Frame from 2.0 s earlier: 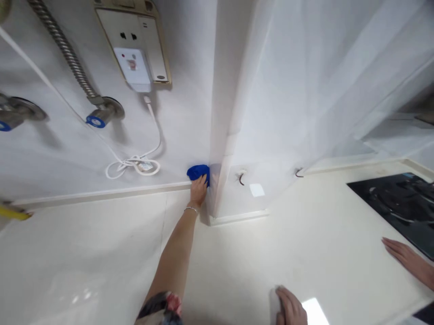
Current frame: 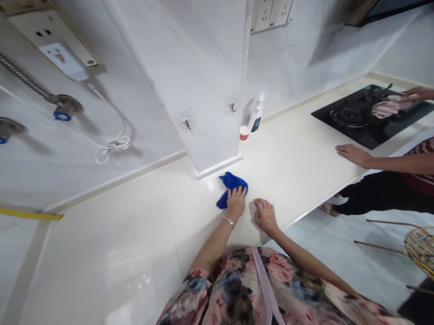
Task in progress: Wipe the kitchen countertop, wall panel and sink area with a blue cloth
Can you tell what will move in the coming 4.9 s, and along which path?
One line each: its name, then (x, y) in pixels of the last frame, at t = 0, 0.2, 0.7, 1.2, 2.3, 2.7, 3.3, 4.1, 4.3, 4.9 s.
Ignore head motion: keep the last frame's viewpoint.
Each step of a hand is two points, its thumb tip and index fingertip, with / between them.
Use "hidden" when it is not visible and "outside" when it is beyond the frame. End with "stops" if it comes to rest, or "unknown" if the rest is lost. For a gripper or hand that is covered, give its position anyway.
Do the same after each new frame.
blue cloth: (232, 187) (249, 186) (224, 180) (234, 203) (221, 221) (268, 209) (319, 169) (249, 168) (230, 181) (239, 221)
left hand: (243, 197)/(246, 188) (260, 202)/(266, 193) (233, 191)/(234, 181) (222, 215)/(225, 205) (206, 207)/(199, 198) (208, 206)/(199, 197) (207, 206)/(199, 197) stops
right hand: (258, 212)/(253, 203) (263, 210)/(257, 204) (264, 210)/(259, 205) (252, 203)/(252, 191) (219, 229)/(215, 217) (267, 213)/(263, 202) (316, 167)/(322, 161) (244, 169)/(248, 161) (226, 184)/(226, 174) (241, 230)/(231, 224)

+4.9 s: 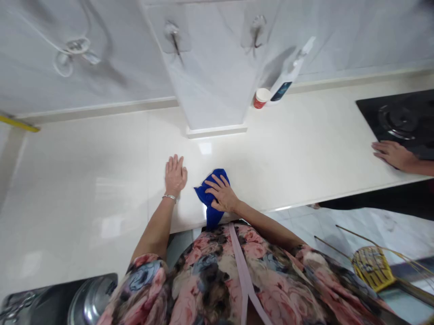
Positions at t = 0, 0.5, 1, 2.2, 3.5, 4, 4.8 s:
blue cloth: (214, 193) (271, 199) (320, 184) (186, 205) (266, 184) (187, 178) (165, 131)
left hand: (184, 169)/(181, 158) (185, 168)/(181, 157) (166, 187)/(156, 178) (151, 212)/(137, 206) (127, 196)/(114, 191) stops
right hand: (213, 202)/(205, 193) (270, 208)/(266, 197) (321, 183)/(324, 175) (176, 214)/(179, 197) (259, 183)/(268, 173) (183, 183)/(180, 168) (157, 131)/(162, 121)

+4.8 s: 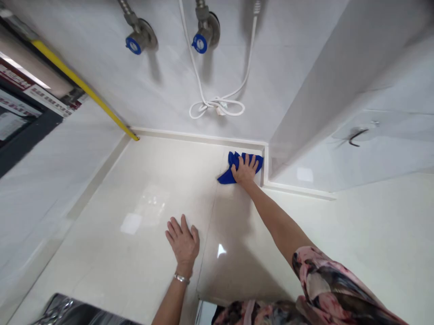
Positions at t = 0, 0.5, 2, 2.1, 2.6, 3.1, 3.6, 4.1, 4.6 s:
blue cloth: (240, 167) (230, 159) (241, 186) (241, 195) (249, 250) (282, 281) (246, 268) (216, 243) (214, 237)
left hand: (192, 228)/(182, 217) (192, 227)/(182, 216) (193, 226)/(182, 216) (193, 226)/(183, 215) (193, 226)/(183, 215) (194, 227)/(183, 216) (194, 227)/(184, 215) (193, 228)/(184, 216) (230, 257)/(232, 241)
right hand: (234, 166)/(239, 157) (223, 158)/(230, 150) (235, 189)/(238, 175) (235, 199)/(237, 183) (244, 256)/(244, 233) (279, 288)/(277, 263) (238, 269)/(245, 249) (206, 252)/(205, 230) (246, 245)/(241, 229)

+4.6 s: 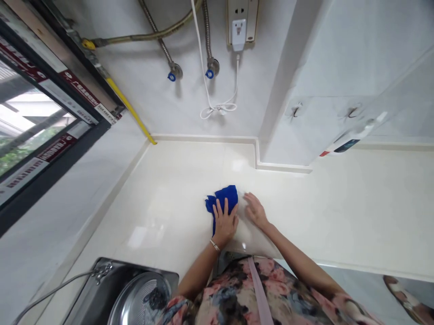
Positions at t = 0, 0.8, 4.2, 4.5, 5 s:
blue cloth: (222, 202) (211, 165) (148, 162) (152, 169) (174, 181)
left hand: (236, 216)/(236, 203) (220, 172)/(222, 165) (159, 164)/(154, 160) (163, 170)/(160, 166) (184, 186)/(184, 178)
right hand: (247, 207)/(243, 196) (269, 218)/(263, 210) (272, 225)/(266, 212) (271, 221)/(267, 214) (270, 219)/(266, 212)

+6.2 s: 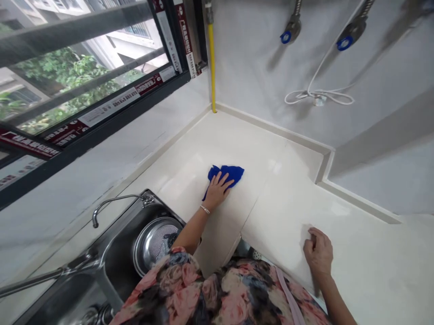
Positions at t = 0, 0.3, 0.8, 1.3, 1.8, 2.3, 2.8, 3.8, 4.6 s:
blue cloth: (224, 177) (195, 168) (157, 166) (154, 171) (192, 179) (248, 209) (224, 218) (163, 175) (173, 181)
left hand: (229, 189)/(233, 180) (203, 175)/(204, 167) (169, 171)/(166, 164) (169, 175)/(162, 169) (205, 189)/(202, 178) (259, 230)/(261, 214) (229, 236)/(234, 223) (172, 184)/(170, 175) (186, 193)/(182, 182)

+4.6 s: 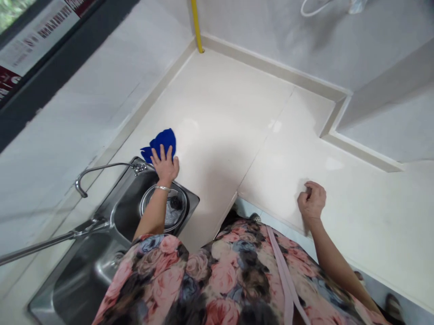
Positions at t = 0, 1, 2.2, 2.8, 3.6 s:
blue cloth: (159, 147) (239, 180) (302, 187) (359, 238) (411, 274)
left hand: (177, 158)/(170, 147) (253, 197)/(252, 182) (256, 167)/(250, 155) (253, 167)/(246, 153) (253, 167)/(246, 153)
right hand: (305, 195)/(305, 185) (305, 193)/(303, 184) (276, 189)/(281, 174) (331, 232)/(336, 219) (402, 254)/(420, 256)

